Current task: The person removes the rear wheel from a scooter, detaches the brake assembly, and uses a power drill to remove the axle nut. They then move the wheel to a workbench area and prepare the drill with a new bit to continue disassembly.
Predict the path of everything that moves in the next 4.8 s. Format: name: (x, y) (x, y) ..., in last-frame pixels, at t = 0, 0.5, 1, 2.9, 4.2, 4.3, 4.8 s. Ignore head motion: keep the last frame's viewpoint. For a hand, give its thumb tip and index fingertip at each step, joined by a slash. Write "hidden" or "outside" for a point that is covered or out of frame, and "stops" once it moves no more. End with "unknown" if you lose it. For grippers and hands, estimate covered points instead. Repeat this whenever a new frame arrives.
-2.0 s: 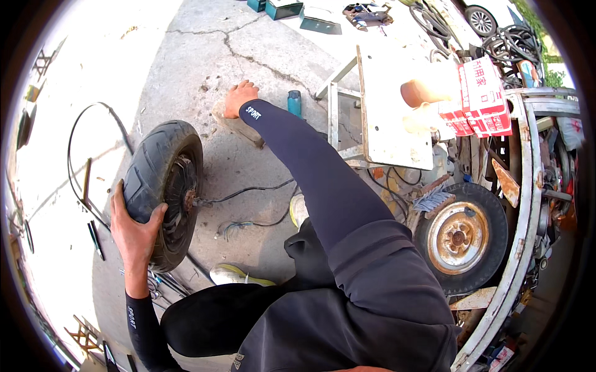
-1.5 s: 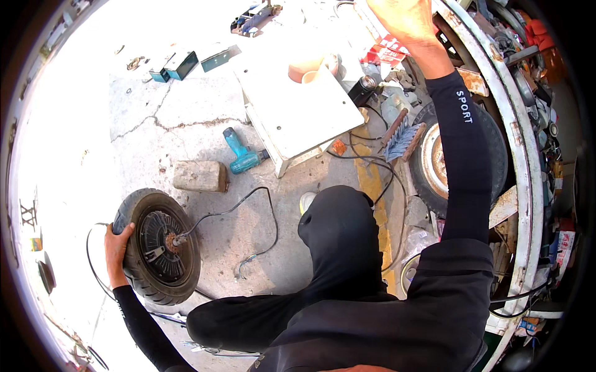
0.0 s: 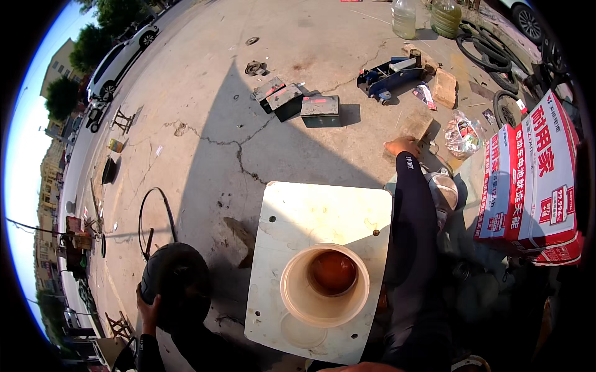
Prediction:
scooter hub-motor wheel with cable: (177, 286) (177, 286) (176, 288) (204, 258) (194, 246) (185, 252) (182, 274)
tan wooden block: (411, 132) (411, 133) (410, 137) (198, 337) (188, 295) (188, 295) hidden
left hand: (157, 297)/(138, 283) (159, 298)/(139, 285) (157, 300)/(138, 287) (161, 235)/(158, 212) (148, 209)/(152, 209) (143, 219)/(148, 219) (147, 249)/(138, 251)
right hand: (385, 145)/(415, 140) (386, 144)/(417, 141) (387, 146)/(420, 140) (216, 342)/(224, 321) (235, 264)/(228, 271) (229, 262)/(219, 266) (223, 267)/(219, 268)

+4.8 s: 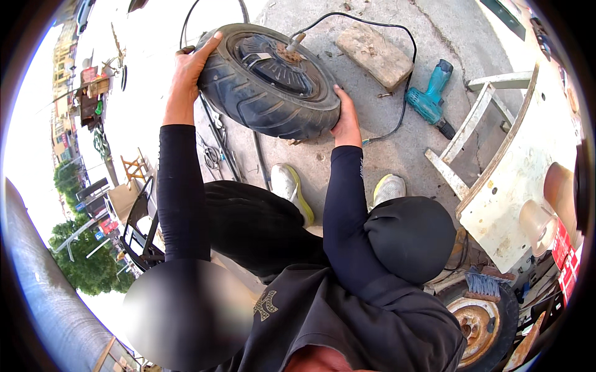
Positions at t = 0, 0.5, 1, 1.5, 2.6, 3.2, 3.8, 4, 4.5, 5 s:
scooter hub-motor wheel with cable: (270, 82) (271, 99) (322, 87) (328, 88) (327, 80) stops
left hand: (222, 36)/(192, 50) (214, 76)/(208, 69) (251, 78)/(259, 63) (272, 77)/(257, 76) (184, 247)/(190, 220) (177, 159)/(188, 124) (134, 265)/(136, 213) outside/(311, 358) outside outside
right hand: (337, 83)/(323, 83) (344, 101)/(338, 102) (388, 105)/(407, 104) (389, 103)/(406, 121) outside (224, 354)/(222, 352) outside outside outside outside

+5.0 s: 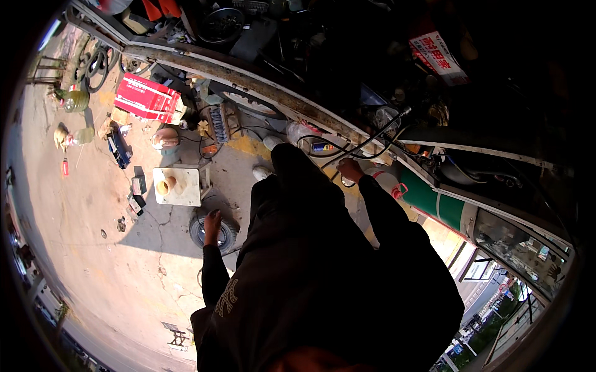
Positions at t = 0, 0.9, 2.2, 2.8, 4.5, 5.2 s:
small wooden folding stool with woven seat: (219, 123) (219, 123) (219, 123) (219, 123) (210, 123) (243, 209)
hex key set in black holder: hidden hidden (232, 178) (296, 262) (270, 222) (265, 225)
left hand: (220, 212)/(220, 210) (310, 271)/(313, 272) (223, 188)/(228, 174) (295, 261)/(296, 265) (272, 224)/(276, 222) (263, 225)/(266, 223)
right hand: (335, 167)/(339, 164) (335, 72)/(331, 67) (260, 182)/(258, 174) (315, 126)/(317, 124) (226, 124)/(222, 116) (238, 192)/(238, 191)

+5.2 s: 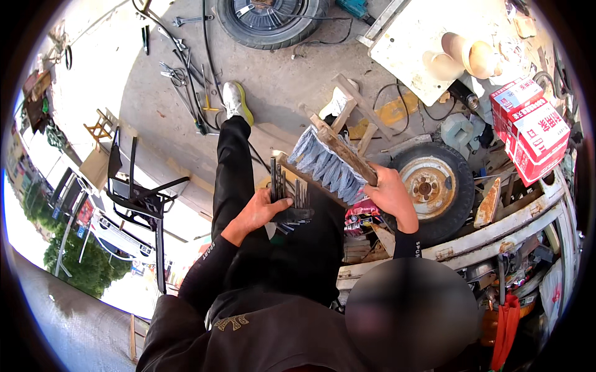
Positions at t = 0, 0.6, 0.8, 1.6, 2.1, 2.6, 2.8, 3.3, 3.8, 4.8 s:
small wooden folding stool with woven seat: (330, 164) (284, 125) (279, 120) (287, 123) (287, 123) (287, 123) (287, 123) (287, 123) (287, 123) (283, 116)
hex key set in black holder: (289, 202) (234, 181) (240, 183) hidden hidden (227, 129) (224, 152) (236, 223) (204, 196) (264, 71)
small metal drill bit: hidden hidden hidden hidden hidden hidden hidden (444, 340) (276, 303) (258, 50)
left hand: (289, 201)/(290, 203) (239, 185)/(240, 186) (245, 187)/(248, 188) (191, 133)/(184, 126) (304, 153)/(291, 137) (229, 156)/(212, 140) (232, 180)/(216, 159) (235, 248)/(232, 233) (205, 199)/(213, 191) (296, 97)/(284, 93)
right hand: (367, 187)/(365, 168) (298, 114)/(296, 106) (296, 108)/(296, 96) (403, 334)/(409, 338) outside outside outside (450, 344)/(457, 335) (301, 319)/(304, 295) (260, 42)/(262, 36)

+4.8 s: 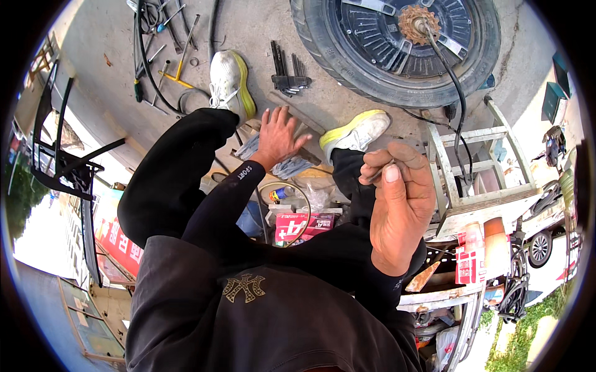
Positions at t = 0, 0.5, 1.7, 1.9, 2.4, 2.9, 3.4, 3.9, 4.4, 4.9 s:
teal cordless drill: (487, 83) (487, 83) (487, 83) (487, 83) (487, 83) (487, 83) (487, 83) (471, 114) (481, 114) (487, 173)
small wooden folding stool with woven seat: (284, 156) (286, 143) hidden hidden hidden (275, 134) (274, 129) stops
small metal drill bit: (377, 177) (431, 288) (409, 278) (373, 277) (321, 347) (145, 105) (316, 97) (292, 182) (288, 190) hidden
left hand: (309, 135)/(293, 116) (288, 170)/(279, 160) (350, 289)/(341, 289) (361, 264)/(359, 255) (308, 316)/(301, 309) (144, 127)/(134, 113) (302, 111)/(255, 90) (290, 182)/(257, 204) (284, 188)/(268, 206) (299, 199)/(284, 203)
right hand: (391, 169)/(394, 143) (428, 296)/(458, 278) (452, 254)/(457, 213) (353, 89)/(352, 85) (287, 131)/(297, 129) (264, 149)/(269, 145) (308, 91)/(307, 93) (451, 69)/(437, 60) (465, 80)/(456, 78) (478, 115)/(473, 101)

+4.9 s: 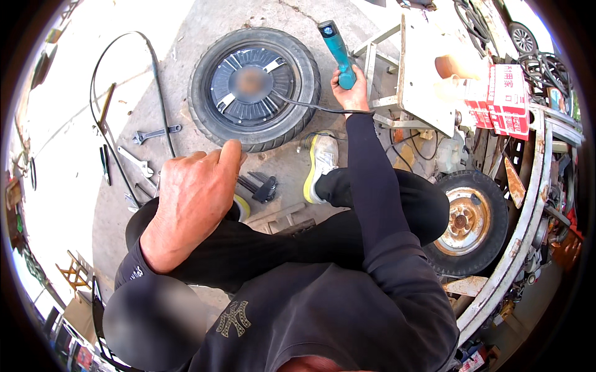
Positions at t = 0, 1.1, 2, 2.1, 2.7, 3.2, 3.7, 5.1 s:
teal cordless drill: (340, 58) (317, 177) (234, 239) (242, 215) (224, 208) (266, 222) (241, 217) (267, 222)
left hand: (239, 162)/(226, 162) (419, 97)/(419, 91) (278, 205)/(268, 187) (284, 214)/(274, 197) (278, 200)/(274, 196) (286, 187)/(276, 180) (297, 187)/(280, 179) (298, 179)/(288, 161)
right hand: (354, 65)/(344, 66) (292, 179)/(301, 170) (307, 210)/(292, 187) (315, 211)/(309, 184) (285, 222)/(292, 215) (283, 158)/(283, 154) (321, 191)/(327, 172) (308, 143)/(280, 126)

